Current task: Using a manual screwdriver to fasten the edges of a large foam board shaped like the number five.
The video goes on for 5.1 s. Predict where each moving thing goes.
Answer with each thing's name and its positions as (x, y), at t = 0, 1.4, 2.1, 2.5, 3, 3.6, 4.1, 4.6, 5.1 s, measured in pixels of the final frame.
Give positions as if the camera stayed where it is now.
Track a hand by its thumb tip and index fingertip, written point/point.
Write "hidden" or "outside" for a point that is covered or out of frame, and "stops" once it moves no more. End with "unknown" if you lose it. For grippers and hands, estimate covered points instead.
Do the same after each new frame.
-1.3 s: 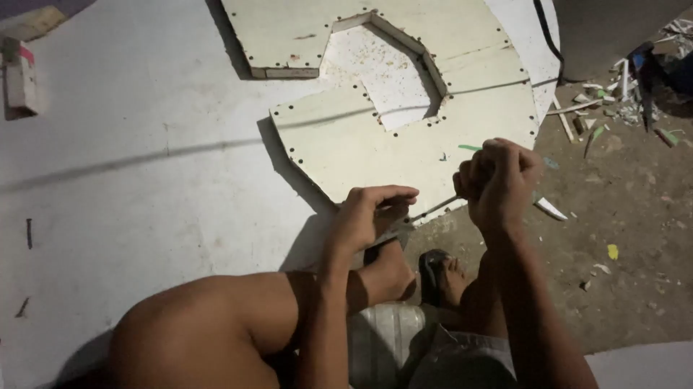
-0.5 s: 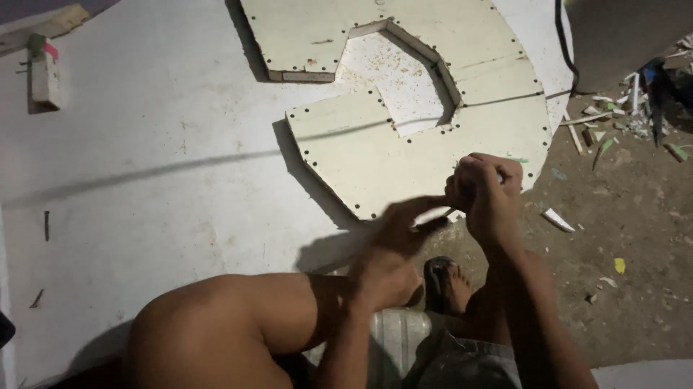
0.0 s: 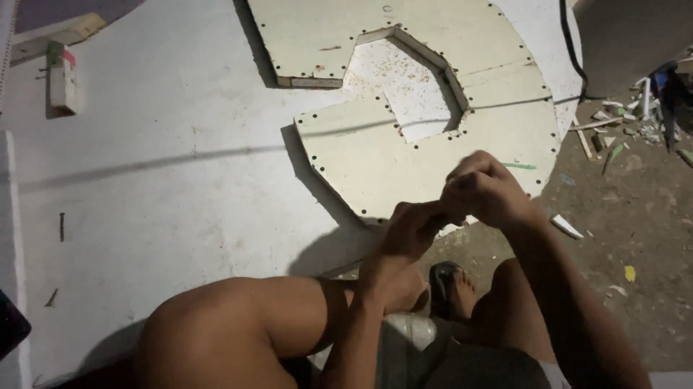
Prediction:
foam board number five: (489, 79) (489, 79) (495, 79) (496, 72) (479, 80) (469, 83) (462, 81) stops
red-handled screwdriver: hidden hidden (580, 210) (561, 187) (508, 192) (489, 197) (490, 189) (476, 200) (499, 189)
left hand: (453, 215)/(460, 219) (446, 218)/(452, 218) (448, 145)/(415, 134) (413, 135)/(388, 133) (392, 130)/(371, 133) (387, 127)/(371, 137) stops
right hand: (459, 186)/(479, 213) (480, 161)/(478, 195) (676, 151)/(659, 173) (611, 126)/(619, 161) (505, 154)/(521, 184) (489, 157)/(504, 187) (507, 162)/(473, 193) (477, 166)/(492, 197) (487, 159)/(486, 194)

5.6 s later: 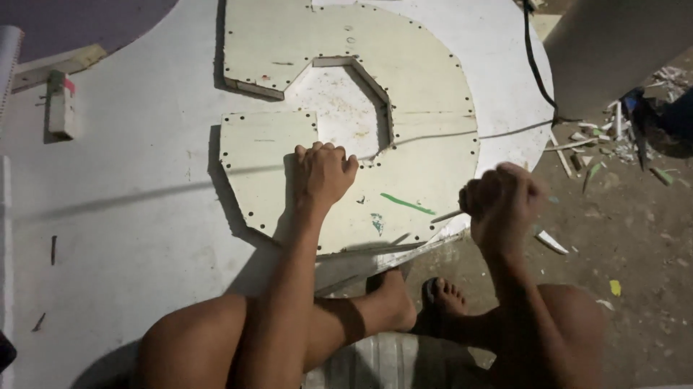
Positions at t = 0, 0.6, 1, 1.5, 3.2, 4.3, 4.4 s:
red-handled screwdriver: (461, 212) (462, 216) (447, 208) (437, 216) hidden hidden hidden
left hand: (352, 155)/(343, 164) (353, 155)/(345, 164) (352, 154)/(345, 163) (353, 156)/(346, 165) (444, 252)/(447, 252) (460, 167)/(453, 199) (459, 169)/(448, 199)
right hand: (504, 160)/(502, 199) (492, 168)/(496, 201) (456, 182)/(439, 190) (425, 190)/(442, 207) (510, 174)/(490, 175) (489, 181)/(488, 186) (491, 180)/(489, 184)

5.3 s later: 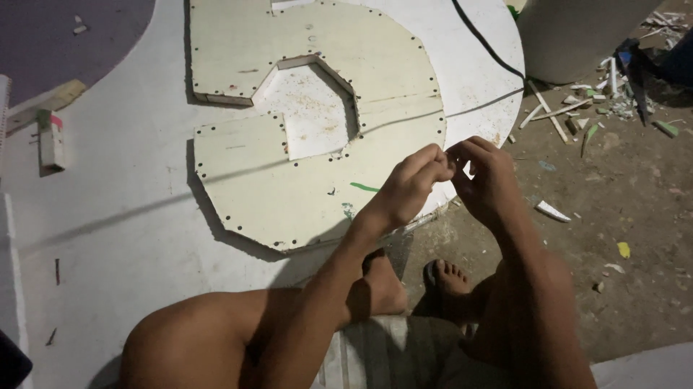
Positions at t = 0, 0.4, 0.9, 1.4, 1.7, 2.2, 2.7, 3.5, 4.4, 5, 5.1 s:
red-handled screwdriver: hidden hidden hidden (403, 178) (419, 190) (410, 188) (401, 187) hidden (421, 158) (409, 151) (408, 150)
left hand: (451, 165)/(445, 177) (430, 151)/(421, 179) (439, 149)/(435, 194) (410, 119)/(413, 160) (433, 122)/(434, 173) (405, 133)/(418, 177) (421, 137)/(410, 167) (429, 138)/(419, 173) (420, 101)/(404, 137) (396, 98)/(395, 127) (390, 97)/(390, 128)
right hand: (449, 162)/(444, 158) (446, 160)/(444, 162) (446, 160)/(447, 163) (448, 153)/(448, 159) (447, 154)/(449, 157) (456, 151)/(456, 157) (462, 150)/(463, 157) (460, 151)/(461, 159) (460, 166)/(458, 168) (490, 168)/(486, 170) (498, 169)/(494, 170)

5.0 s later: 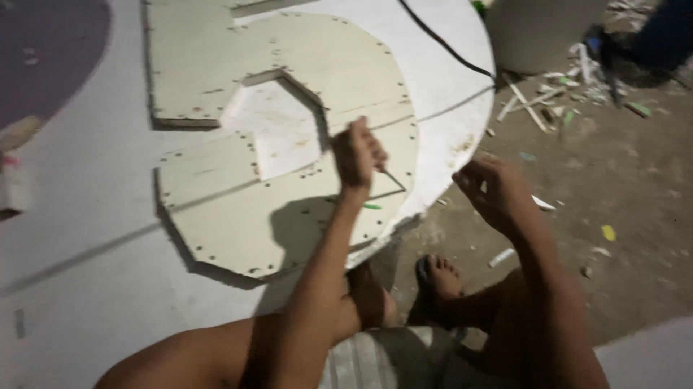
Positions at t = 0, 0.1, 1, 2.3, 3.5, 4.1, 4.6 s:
red-handled screwdriver: (382, 169) (381, 167) hidden hidden hidden (437, 155) (456, 132)
left hand: (364, 116)/(365, 145) (358, 116)/(361, 147) (439, 117)/(439, 146) (446, 124)/(442, 153) (444, 112)/(447, 152) (453, 120)/(436, 147) (468, 103)/(466, 133)
right hand: (465, 179)/(461, 181) (473, 180)/(469, 181) (461, 160)/(461, 165) (427, 192)/(424, 191) (444, 193)/(430, 194) (421, 188)/(417, 188) (438, 169)/(430, 163)

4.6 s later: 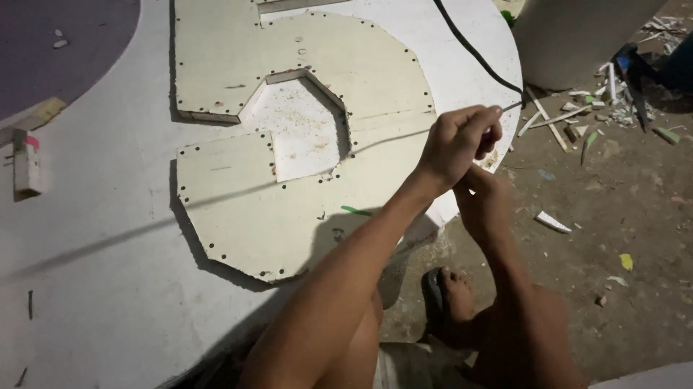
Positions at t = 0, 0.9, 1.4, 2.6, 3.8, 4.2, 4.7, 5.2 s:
red-handled screwdriver: (484, 144) (473, 135) (466, 137) hidden (441, 131) (482, 123) (462, 130) (457, 131)
left hand: (499, 115)/(495, 146) (486, 109)/(485, 133) (501, 127)/(487, 142) (482, 105)/(464, 135) (278, 217)/(240, 209) (249, 200)/(229, 193) (406, 124)/(409, 129) (435, 131)/(437, 137)
right hand: (458, 180)/(450, 173) (458, 184)/(455, 192) (461, 188)/(455, 187) (442, 176)/(438, 176) (451, 155)/(440, 160) (465, 152)/(457, 160) (440, 152)/(437, 151) (436, 155)/(434, 155)

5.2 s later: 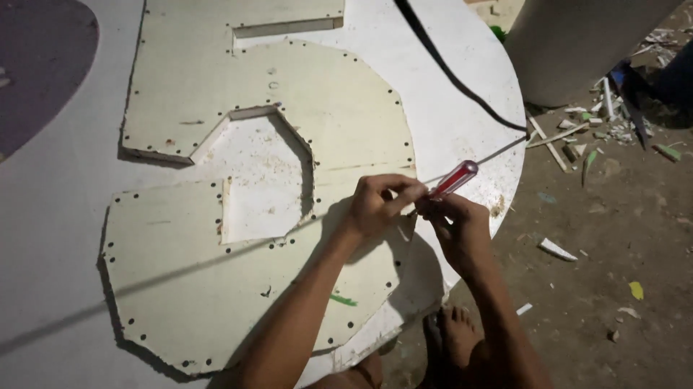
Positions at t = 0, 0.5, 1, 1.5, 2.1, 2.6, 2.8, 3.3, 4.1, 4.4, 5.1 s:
red-handled screwdriver: (446, 185) (422, 182) (423, 178) (426, 173) (428, 171) (429, 170) (430, 170) hidden hidden hidden hidden
left hand: (421, 186)/(424, 192) (419, 184)/(429, 191) (417, 186)/(429, 193) (309, 267)/(409, 208) (413, 184)/(418, 204) (434, 199)/(444, 191) (423, 199)/(430, 204) (425, 182)/(429, 199) (428, 190)/(429, 205) (427, 179)/(420, 202) (426, 181)/(417, 201)
right hand: (424, 210)/(421, 209) (407, 211)/(414, 206) (439, 141)/(396, 168) (425, 194)/(425, 190) (415, 150)/(429, 172) (436, 136)/(426, 149) (427, 166)/(432, 191) (427, 126)/(429, 165) (419, 161)/(444, 182) (431, 147)/(446, 182) (451, 138)/(437, 181)

